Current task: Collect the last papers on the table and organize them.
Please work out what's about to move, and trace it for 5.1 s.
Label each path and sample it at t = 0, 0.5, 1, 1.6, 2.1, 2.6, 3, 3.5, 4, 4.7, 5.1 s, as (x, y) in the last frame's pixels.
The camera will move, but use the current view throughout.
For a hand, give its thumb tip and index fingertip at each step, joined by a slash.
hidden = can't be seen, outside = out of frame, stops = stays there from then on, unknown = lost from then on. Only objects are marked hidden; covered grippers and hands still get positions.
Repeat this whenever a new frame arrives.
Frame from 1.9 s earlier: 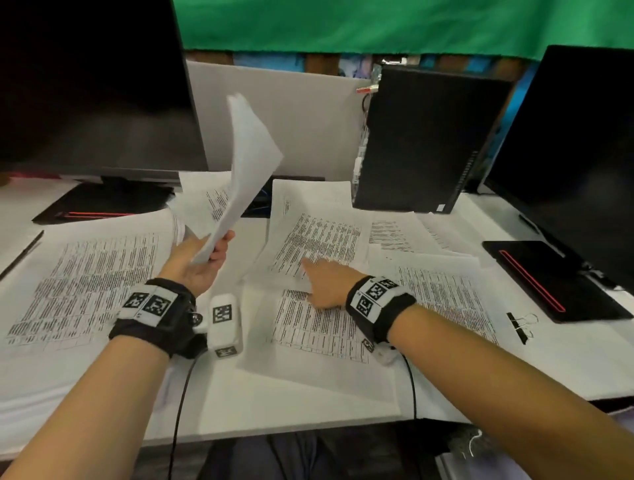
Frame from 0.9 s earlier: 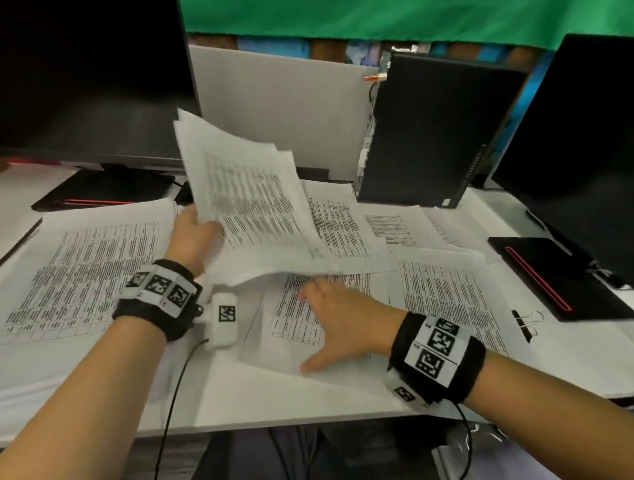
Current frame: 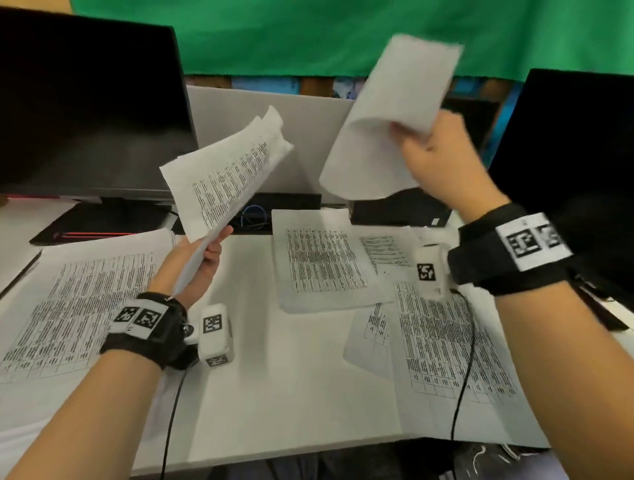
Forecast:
thin bundle of printed papers: (226, 183) (239, 206) (276, 259) (291, 280) (258, 252) (243, 239) (252, 237) (248, 226) (248, 224) (228, 238) (268, 246)
printed paper sheet: (323, 259) (314, 254) (346, 199) hidden hidden hidden hidden hidden hidden hidden hidden
printed paper sheet: (451, 341) (451, 341) (451, 341) (441, 309) (422, 247) (360, 243) (369, 242) (361, 254) (370, 251) (359, 245) (335, 210)
left hand: (225, 233)/(228, 233) (225, 243)/(228, 240) (249, 282)/(256, 266) (257, 299)/(257, 284) (240, 287)/(248, 282) (234, 289)/(240, 282) (241, 283)/(247, 279) (246, 280)/(250, 274) (245, 279)/(257, 272) (250, 278)/(251, 270) (248, 280)/(263, 288)
right hand: (396, 126)/(382, 112) (344, 322)/(322, 284) (378, 201)/(361, 192) (378, 334)/(391, 319) (391, 273)/(387, 276) (297, 280)/(318, 259) (326, 281)/(330, 276) (284, 269)/(298, 266) (293, 277)/(312, 265) (312, 267)/(312, 261) (330, 221)/(337, 220)

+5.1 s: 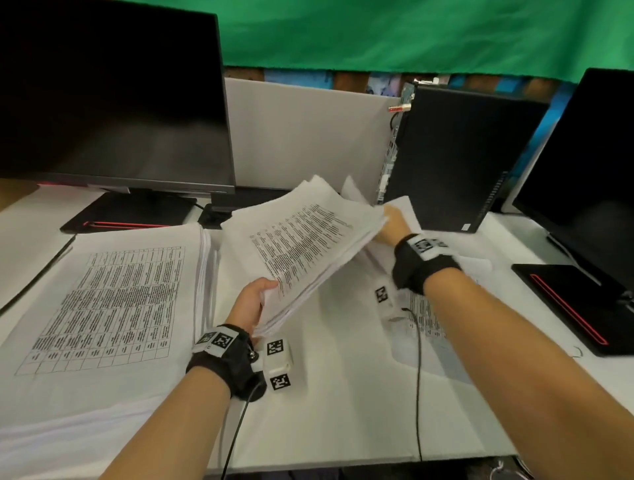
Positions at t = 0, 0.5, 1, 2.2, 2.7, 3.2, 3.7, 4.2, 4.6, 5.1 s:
thin bundle of printed papers: (299, 245) (323, 313) (303, 261) (313, 247) (336, 309) (338, 260) (350, 211) (331, 219) (326, 242) (331, 269)
printed paper sheet: (381, 213) (323, 248) hidden hidden hidden hidden hidden hidden hidden hidden
printed paper sheet: (426, 322) (426, 322) (445, 299) hidden hidden hidden hidden hidden hidden hidden
printed paper sheet: (471, 255) (471, 255) (471, 255) (468, 258) (323, 242) hidden hidden hidden hidden hidden
left hand: (278, 280)/(291, 289) (267, 271)/(290, 278) (279, 280)/(258, 281) (276, 283)/(291, 286) (279, 287)/(299, 284) (299, 290)/(298, 257) (280, 175)/(258, 156) (261, 188)/(262, 179) (286, 231)/(277, 229) (300, 260)/(312, 261)
right hand: (362, 222)/(368, 221) (329, 292)/(329, 301) (443, 386)/(416, 314) (397, 267)/(397, 265) (336, 275)/(320, 274) (387, 269)/(390, 280) (393, 215)/(390, 184) (374, 220)/(366, 207) (375, 236)/(368, 237) (362, 282)/(354, 272)

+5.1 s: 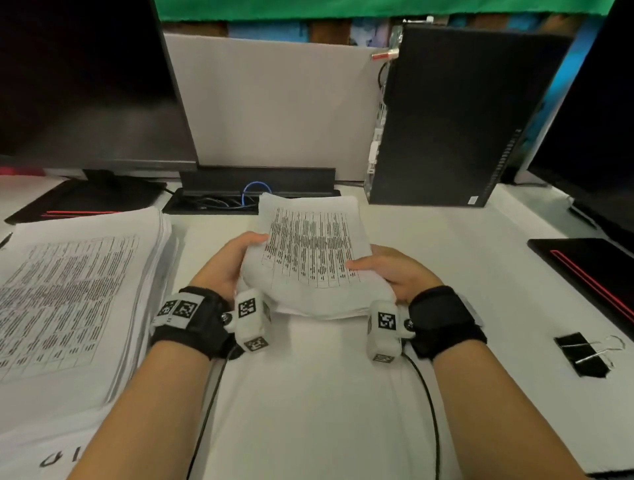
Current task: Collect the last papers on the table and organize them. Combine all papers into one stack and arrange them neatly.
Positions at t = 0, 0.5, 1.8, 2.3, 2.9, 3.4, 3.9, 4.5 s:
thin bundle of printed papers: (309, 252) (308, 248) (320, 153) (291, 187) (197, 169) (37, 317) hidden hidden
thick stack of printed papers: (59, 307) (59, 307) (59, 307) (59, 307) (59, 307) (59, 307) (254, 291) (304, 202)
left hand: (269, 242)/(286, 244) (254, 243)/(258, 241) (261, 216)/(264, 179) (245, 208)/(249, 173) (138, 191)/(149, 178) outside (191, 295)/(179, 302) (219, 214)/(208, 179)
right hand: (347, 267)/(339, 255) (349, 258)/(341, 258) (349, 218)/(350, 188) (340, 201)/(331, 162) (251, 220)/(250, 200) (96, 326)/(143, 285) (283, 304)/(293, 300) (347, 220)/(337, 218)

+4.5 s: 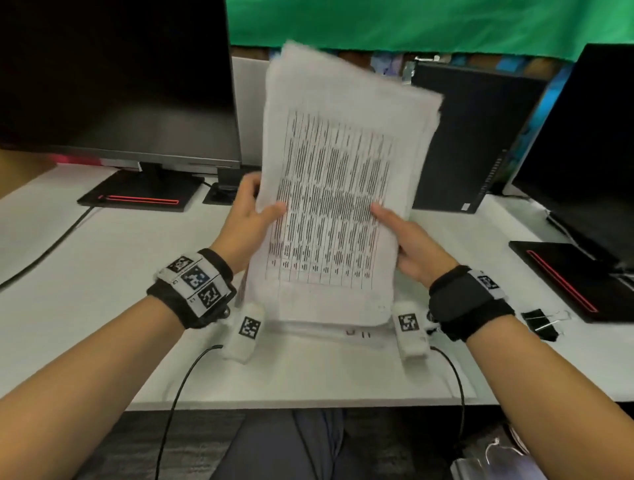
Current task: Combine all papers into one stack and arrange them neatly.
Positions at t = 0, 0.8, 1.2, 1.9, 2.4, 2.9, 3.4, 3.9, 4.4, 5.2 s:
thick stack of printed papers: (332, 198) (321, 200) (342, 162) (328, 192) (323, 236) (323, 233) (328, 217) (322, 227) (323, 214) (336, 200)
left hand: (283, 201)/(276, 175) (256, 135)/(260, 131) (306, 104)/(290, 87) (249, 199)/(252, 184) (238, 199)/(244, 194) (237, 219)/(249, 198) (239, 206)/(243, 192) (237, 219)/(247, 194) (238, 205)/(238, 185) (247, 180)/(258, 177)
right hand: (371, 211)/(361, 210) (376, 159)/(370, 152) (386, 134)/(389, 125) (405, 212)/(406, 194) (415, 249)/(409, 227) (407, 218)/(401, 211) (409, 233)/(404, 207) (403, 238)/(400, 210) (393, 211)/(390, 196) (402, 196)/(398, 177)

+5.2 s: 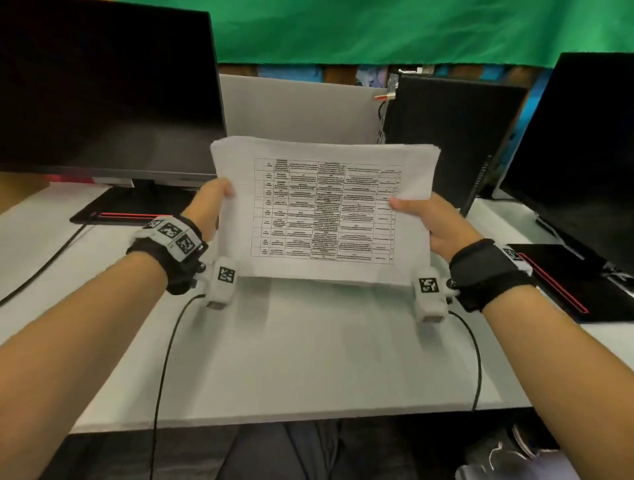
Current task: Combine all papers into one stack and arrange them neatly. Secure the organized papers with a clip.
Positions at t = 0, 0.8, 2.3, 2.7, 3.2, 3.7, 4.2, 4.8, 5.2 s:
thick stack of printed papers: (325, 211) (323, 228) (356, 340) (355, 339) (361, 343) (354, 324) (359, 313) (387, 268) (373, 236)
black binder clip: (532, 326) (532, 326) (318, 207) (311, 226) (310, 239) (352, 229) (391, 218) (424, 120) (405, 84)
left hand: (236, 195)/(247, 191) (230, 193)/(231, 203) (304, 267)/(305, 251) (301, 243)/(307, 237) (312, 242)/(312, 249) (303, 262)/(305, 257) (304, 245)/(307, 239) (346, 169)/(357, 144) (317, 98)/(325, 68)
right hand: (389, 205)/(385, 186) (383, 237)/(376, 227) (327, 207)/(322, 205) (325, 220)/(318, 222) (315, 208)/(311, 227) (366, 214)/(352, 223) (415, 203)/(402, 214) (427, 62)/(441, 107) (381, 40)/(394, 38)

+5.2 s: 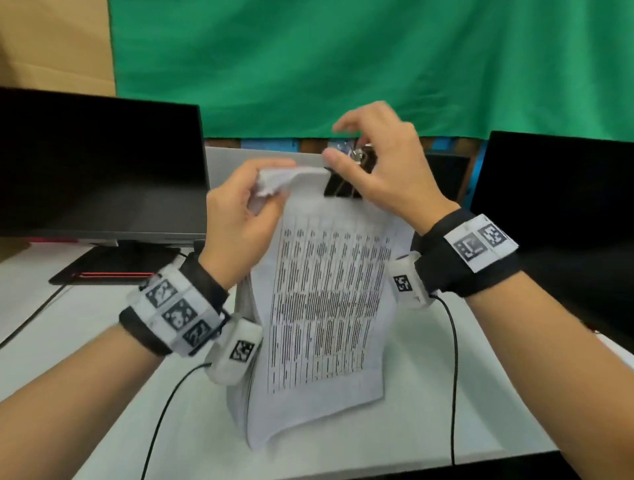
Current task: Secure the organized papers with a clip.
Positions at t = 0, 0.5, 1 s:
thick stack of printed papers: (322, 302) (291, 303) (283, 337)
black binder clip: (344, 183) (286, 226) (276, 281)
left hand: (283, 184)/(288, 163) (255, 299)/(244, 292) (233, 338)/(231, 338)
right hand: (331, 143)/(344, 137) (319, 296)/(325, 303) (316, 331)/(344, 325)

